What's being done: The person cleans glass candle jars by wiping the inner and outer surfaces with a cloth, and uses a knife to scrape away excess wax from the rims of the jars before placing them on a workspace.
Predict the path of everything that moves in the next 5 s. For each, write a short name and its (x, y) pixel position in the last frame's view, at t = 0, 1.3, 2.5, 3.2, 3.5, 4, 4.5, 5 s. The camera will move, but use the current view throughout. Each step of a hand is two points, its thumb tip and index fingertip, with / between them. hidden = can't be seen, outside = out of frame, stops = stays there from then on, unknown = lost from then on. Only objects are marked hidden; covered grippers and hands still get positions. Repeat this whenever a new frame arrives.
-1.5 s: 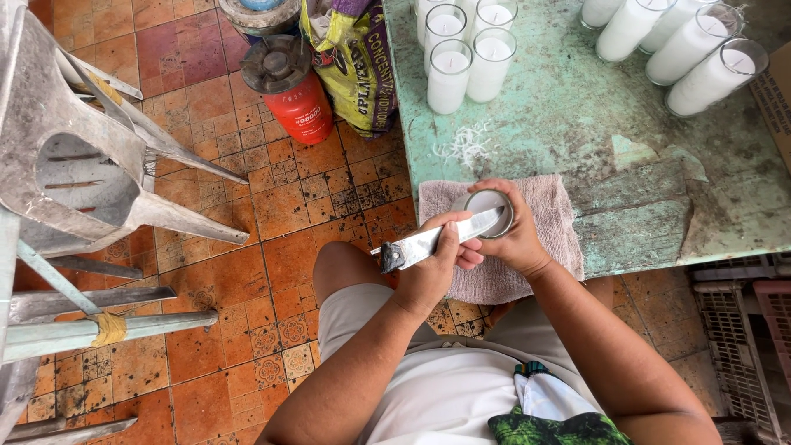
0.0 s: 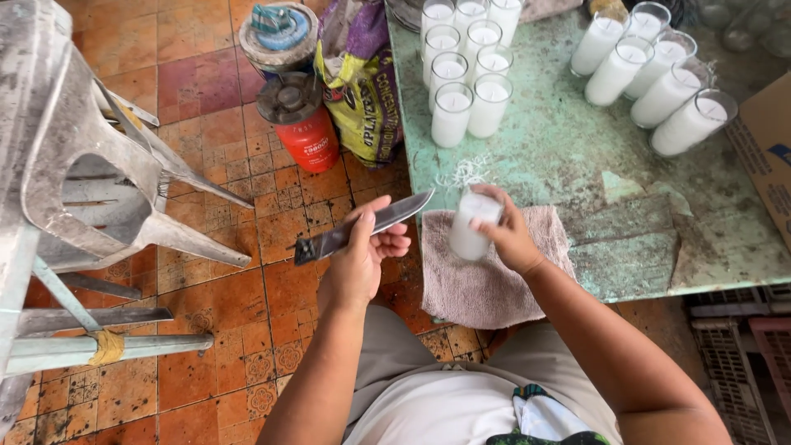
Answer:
white candle in glass jar: (473, 225) (475, 266) (479, 269) (480, 268) (484, 268) (483, 244) (491, 255) (475, 258)
knife with dark taped handle: (365, 226) (382, 276) (403, 315) (406, 282) (374, 241) (431, 183) (405, 198) (397, 284)
left hand: (368, 213)/(385, 199) (384, 265)/(405, 257) (441, 291)/(447, 286) (424, 271)/(433, 272) (374, 225)/(391, 222) (448, 169)/(453, 169) (419, 182)/(429, 180) (422, 269)/(432, 265)
right hand: (464, 227)/(474, 190) (508, 280)/(460, 253) (512, 277)/(458, 257) (511, 279)/(458, 257) (510, 282)/(464, 258) (499, 270)/(468, 233) (513, 275)/(475, 237) (487, 275)/(455, 241)

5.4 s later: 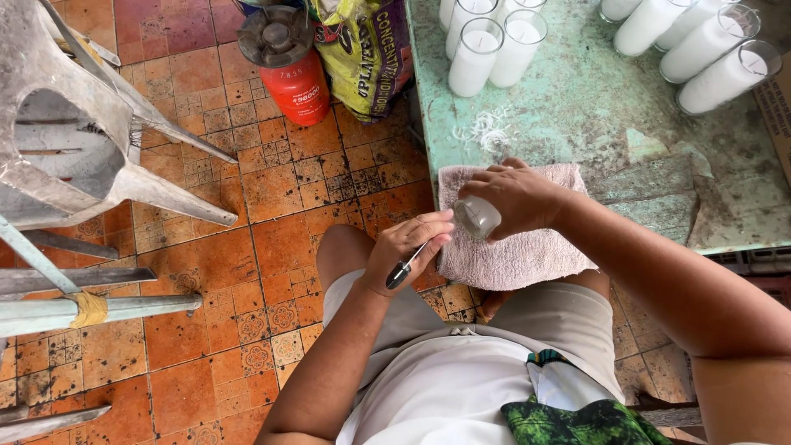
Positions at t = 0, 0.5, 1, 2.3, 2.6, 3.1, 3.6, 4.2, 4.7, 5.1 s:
white candle in glass jar: (478, 216) (480, 218) (478, 216) (495, 172) (495, 150) (473, 212) (474, 220) (476, 215) (488, 212) (493, 202)
knife with dark taped handle: (409, 262) (412, 240) (413, 235) (372, 217) (356, 216) (365, 228) (399, 255) (403, 241) (389, 233) (369, 220)
left hand: (452, 235)/(455, 228) (445, 223)/(450, 222) (430, 216)/(438, 223) (363, 196)/(382, 200) (341, 199)/(363, 201) (368, 209)/(386, 213) (430, 235)/(435, 236) (423, 221)/(431, 225) (384, 214)/(401, 222) (378, 198)/(398, 206)
right hand: (487, 246)/(461, 197) (486, 245)/(461, 198) (481, 245)/(460, 198) (478, 205)/(485, 152) (505, 108)/(470, 142) (470, 237)/(452, 186) (478, 245)/(452, 199) (493, 236)/(459, 197) (492, 229)/(476, 189) (477, 232)/(496, 179)

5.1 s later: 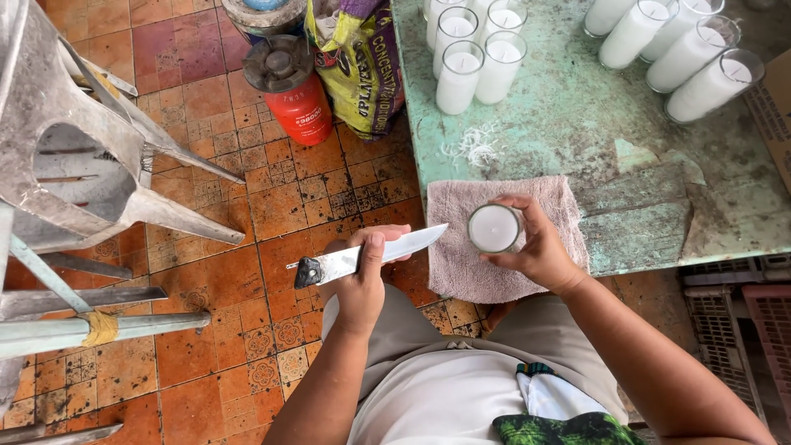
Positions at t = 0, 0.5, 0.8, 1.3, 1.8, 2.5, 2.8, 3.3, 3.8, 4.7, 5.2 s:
white candle in glass jar: (496, 229) (475, 252) (474, 254) (474, 252) (469, 253) (471, 252) (475, 245) (503, 208) (490, 211) stops
knife with dark taped handle: (371, 255) (393, 270) (393, 265) (370, 246) (382, 275) (391, 262) (331, 254) (360, 228) (454, 232) (459, 238) (461, 232)
left hand: (379, 233)/(400, 239) (416, 247)/(427, 258) (411, 241)/(424, 251) (358, 228)/(371, 236) (401, 254)/(413, 264) (387, 244)/(395, 253) (342, 232)/(351, 232) (357, 215)/(372, 205) (493, 204)/(497, 198) (490, 208)/(496, 203) (492, 209)/(498, 205)
right hand: (481, 258)/(498, 207) (464, 270)/(474, 230) (463, 270)/(472, 232) (463, 272)/(470, 235) (461, 269)/(467, 234) (462, 268)/(469, 234) (464, 264)/(476, 217) (466, 227)/(520, 180) (460, 230)/(509, 196) (461, 230)/(502, 197) (477, 247)/(481, 188)

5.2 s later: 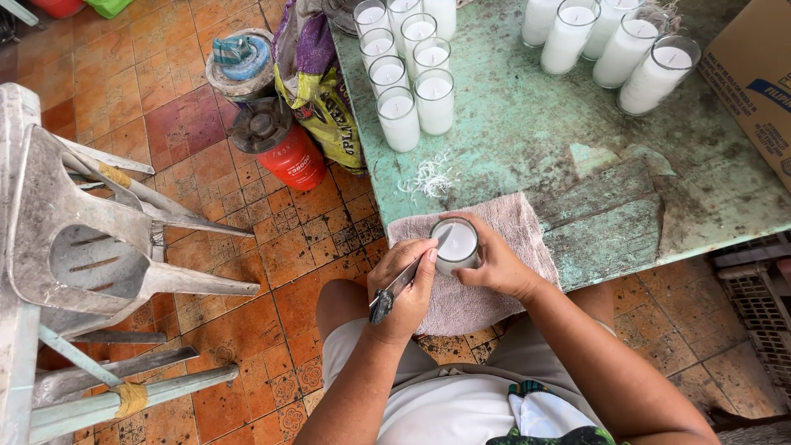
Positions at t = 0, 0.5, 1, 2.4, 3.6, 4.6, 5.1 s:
white candle in glass jar: (455, 244) (453, 243) (455, 245) (454, 249) (454, 249) (465, 209) (462, 215)
knife with dark taped handle: (407, 274) (405, 274) (401, 272) (398, 274) (396, 237) (369, 205) (367, 223)
left hand: (433, 248)/(438, 242) (430, 245)/(436, 240) (427, 246)/(432, 243) (422, 250)/(427, 246) (431, 238)/(435, 237) (400, 186)/(405, 176) (385, 207)/(391, 205)
right hand: (446, 277)/(443, 218) (442, 278)/(446, 223) (440, 282)/(451, 221) (450, 279)/(439, 209) (481, 270)/(434, 229) (443, 243)/(464, 188) (447, 241)/(473, 192)

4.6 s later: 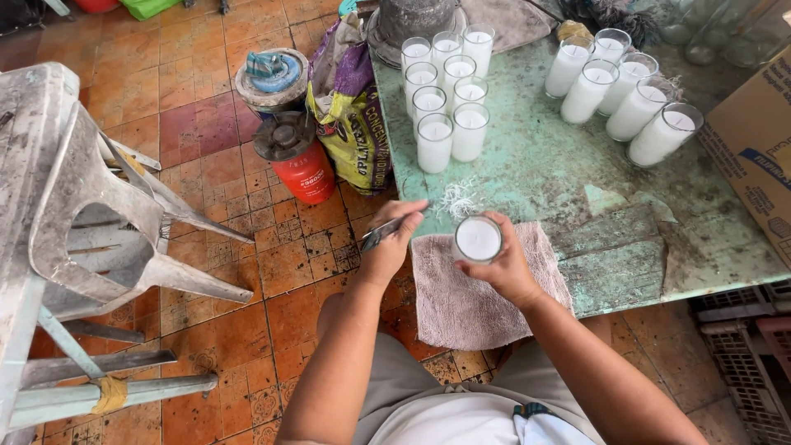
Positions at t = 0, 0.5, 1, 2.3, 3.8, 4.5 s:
white candle in glass jar: (477, 241) (473, 247) (467, 244) (461, 244) (466, 256) (469, 263)
knife with dark taped handle: (391, 226) (391, 242) (386, 250) (403, 279) (365, 270) (346, 262)
left hand: (422, 212)/(428, 203) (410, 229)/(415, 227) (402, 236)/(408, 231) (438, 252)/(442, 246) (388, 259)/(389, 247) (359, 240)/(362, 227)
right hand: (454, 271)/(477, 222) (456, 270)/(485, 227) (451, 266)/(474, 219) (453, 268)/(465, 219) (448, 284)/(478, 237) (448, 295)/(477, 248)

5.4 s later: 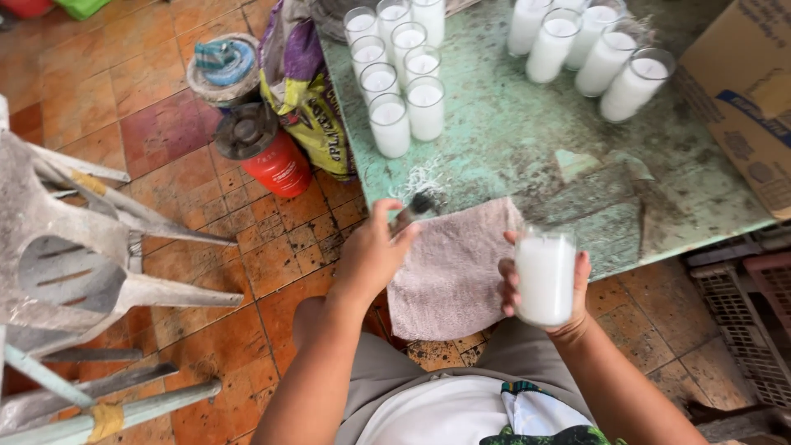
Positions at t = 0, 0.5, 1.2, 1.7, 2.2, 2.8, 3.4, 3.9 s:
white candle in glass jar: (545, 277) (548, 300) (478, 319) (482, 321) (473, 291) (478, 272) (478, 270) (491, 268)
knife with dark taped handle: (409, 214) (505, 181) stops
pale pink cloth: (455, 269) (455, 269) (458, 248) (477, 248) (474, 240) (466, 234) (459, 290) (448, 272)
left hand: (419, 233)/(403, 212) (475, 167)/(478, 160) (392, 279)/(394, 283) (459, 285)/(462, 267) (451, 260)/(448, 263) (442, 242)/(440, 243) (440, 247)/(443, 245) (398, 253)/(403, 242)
right hand: (591, 256)/(505, 235) (579, 312)/(515, 268) (495, 353)/(451, 306) (494, 312)/(445, 335) (467, 325)/(461, 282) (497, 277)/(479, 253) (487, 283)/(489, 247) (477, 288)/(488, 229)

